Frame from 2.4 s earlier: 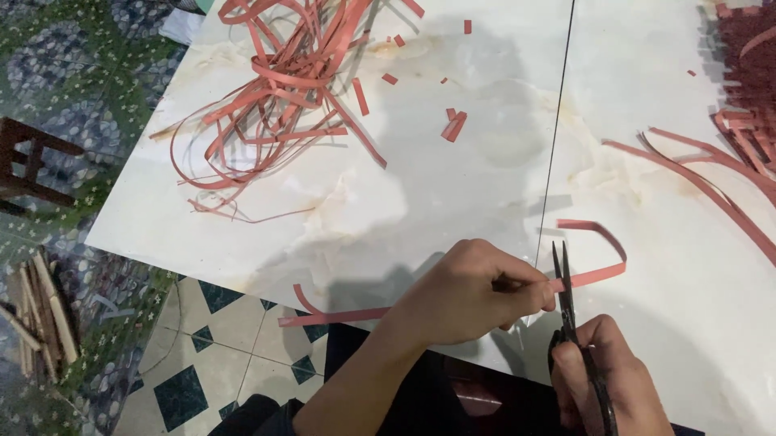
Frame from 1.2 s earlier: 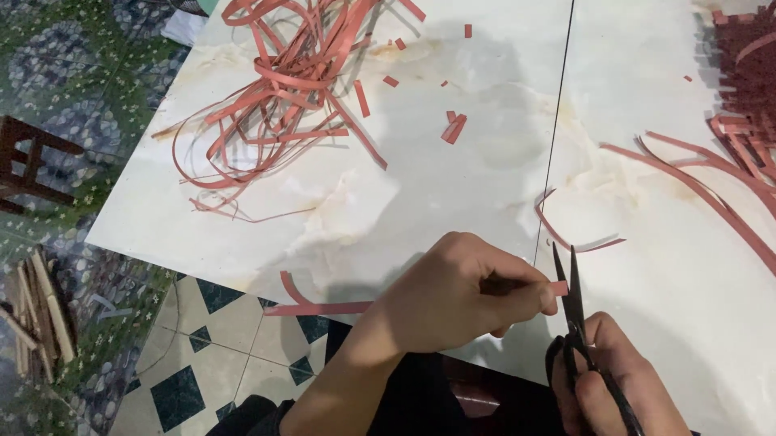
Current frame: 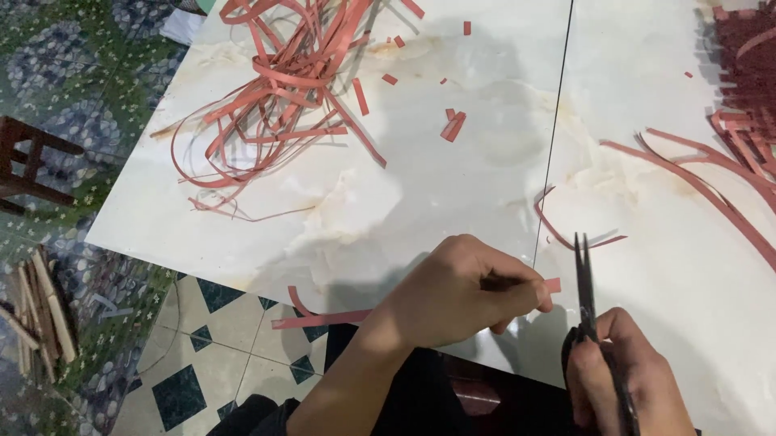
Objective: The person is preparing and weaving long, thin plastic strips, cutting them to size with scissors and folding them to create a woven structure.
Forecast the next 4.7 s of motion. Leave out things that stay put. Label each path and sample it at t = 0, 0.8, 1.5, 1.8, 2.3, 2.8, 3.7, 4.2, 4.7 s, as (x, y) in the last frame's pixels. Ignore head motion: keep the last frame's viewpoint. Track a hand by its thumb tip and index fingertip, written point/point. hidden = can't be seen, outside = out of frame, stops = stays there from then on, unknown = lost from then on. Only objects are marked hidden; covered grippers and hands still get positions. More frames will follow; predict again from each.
black scissors: (589, 329) (564, 320) (533, 302) stops
straight red plastic strip: (352, 317) (343, 318) (330, 315) (337, 315) (335, 313) (331, 314) (364, 331) (624, 322) (648, 311)
red plastic strip with curled end: (303, 309) (280, 316) (269, 311) (275, 311) (276, 307) (274, 307) (281, 316) hidden hidden
left hand: (538, 288)/(544, 318) (520, 281)/(510, 310) (503, 277)/(491, 309) (509, 282)/(496, 313) (504, 283)/(501, 306) (507, 282)/(501, 308) (536, 326)/(537, 341) (517, 335)/(529, 349) (539, 333)/(536, 365)
right hand: (575, 336)/(583, 366) (573, 350)/(577, 316) (546, 267)/(543, 247) (551, 244)/(554, 245) (653, 227)/(688, 195) (579, 258)/(576, 249) (563, 321)/(556, 326) unknown

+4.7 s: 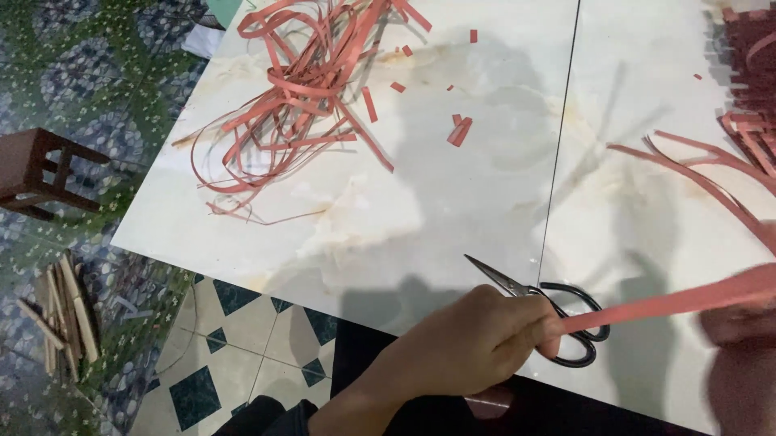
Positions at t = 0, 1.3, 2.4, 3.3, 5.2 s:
straight red plastic strip: (661, 305) (655, 243) (541, 296) (598, 315) hidden
red plastic strip with curled end: hidden hidden (502, 257) (501, 297) hidden
left hand: (549, 326)/(547, 358) (560, 407)/(555, 430) (535, 284)/(531, 298) (470, 222)/(473, 231) (476, 227)/(487, 246)
right hand: (771, 256)/(717, 241) (627, 279)/(633, 331) (539, 356)/(531, 388) (606, 323)/(565, 324) unknown

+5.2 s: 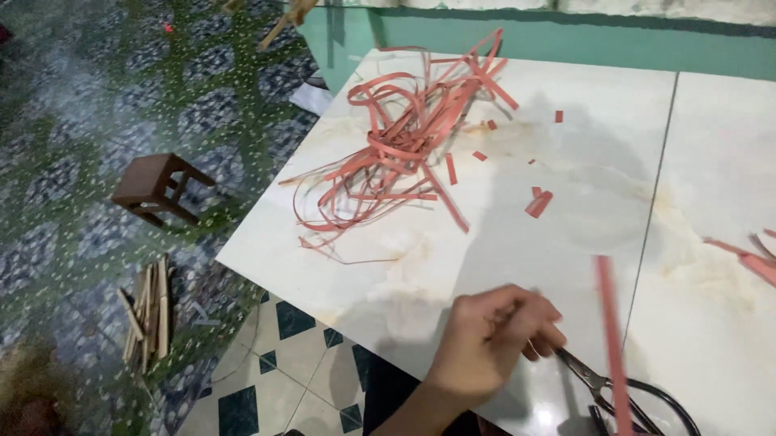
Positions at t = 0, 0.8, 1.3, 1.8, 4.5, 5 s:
tangled bundle of red strips: (390, 151) (390, 151) (417, 149) (445, 162) stops
straight red plastic strip: hidden outside outside outside (603, 293) (603, 293)
left hand: (546, 308)/(555, 328) (477, 230)/(465, 199) (503, 237)/(503, 222) (533, 289)/(518, 284) (458, 236)/(461, 212) (474, 238)/(484, 228)

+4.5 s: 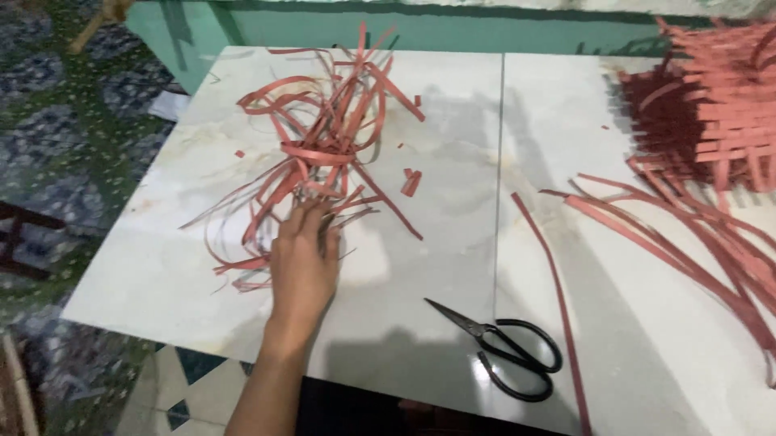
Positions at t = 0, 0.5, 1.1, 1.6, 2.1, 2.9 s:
tangled bundle of red strips: (318, 155) (318, 155) (318, 155) (304, 154) (297, 155) (307, 140)
left hand: (334, 230)/(332, 205) (339, 229)/(348, 217) (229, 292)/(235, 266) (252, 267)/(252, 257) (227, 253)/(228, 244) (232, 256)/(235, 245)

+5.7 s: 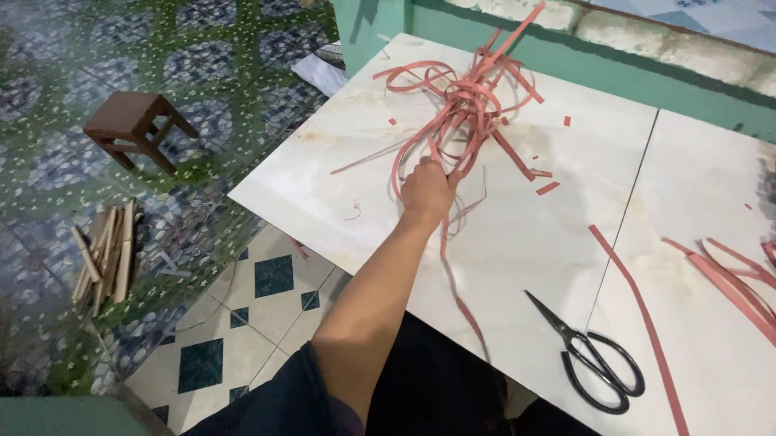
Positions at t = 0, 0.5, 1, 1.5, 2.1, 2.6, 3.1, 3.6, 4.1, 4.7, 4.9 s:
straight red plastic strip: (647, 321) (647, 321) (647, 321) (647, 321) (647, 321) (647, 321) (689, 313) outside outside (774, 188) outside
long kinked red plastic strip: hidden hidden (588, 343) (628, 354) (658, 195) (616, 203) (597, 198) (614, 175) (640, 195) (628, 189) (617, 179)
left hand: (457, 171)/(436, 176) (454, 166)/(417, 143) outside outside (687, 247)/(669, 248) (658, 264)/(658, 266) (634, 243)/(645, 239) (631, 219)/(632, 219) (650, 243)/(668, 238) (620, 222)/(618, 232) (616, 215)/(618, 217)

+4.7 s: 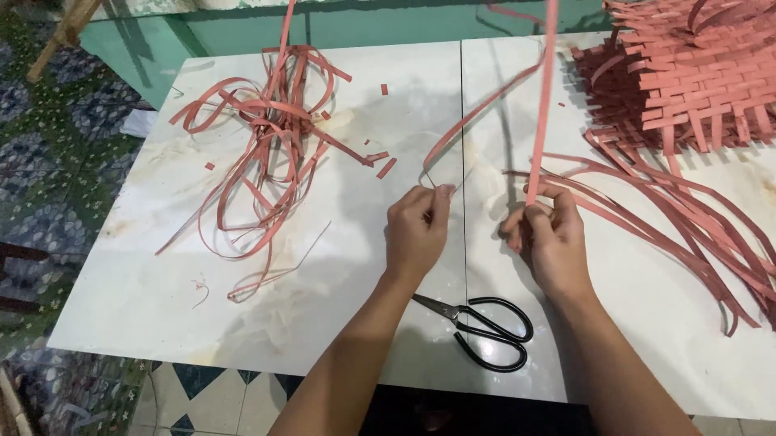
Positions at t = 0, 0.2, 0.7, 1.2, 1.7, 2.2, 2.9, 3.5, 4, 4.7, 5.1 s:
straight red plastic strip: (544, 103) (552, 99) (525, 101) (516, 102) (537, 99) (452, 156) (433, 195) (438, 188) (416, 199) (438, 208) (450, 204)
long kinked red plastic strip: (434, 155) (418, 152) (416, 147) (393, 152) (385, 150) (397, 159) (386, 155) (389, 157) (401, 154) (362, 142) (375, 142)
left hand: (441, 193)/(448, 199) (433, 188)/(439, 187) (432, 195)/(441, 188) (423, 183)/(430, 183) (445, 197)/(428, 186) (450, 201)/(434, 185) (443, 197)/(428, 188) (442, 195)/(418, 163) (400, 184)/(382, 160) (398, 176)/(415, 176) (405, 162)/(417, 166)
right hand: (531, 206)/(528, 191) (522, 203)/(523, 192) (509, 200)/(509, 195) (508, 194)/(508, 194) (523, 196)/(525, 192) (503, 209)/(498, 195) (523, 239)/(519, 243) (518, 242)/(511, 244) (511, 253)/(504, 259) (530, 270)/(521, 272) (531, 272)/(523, 276)

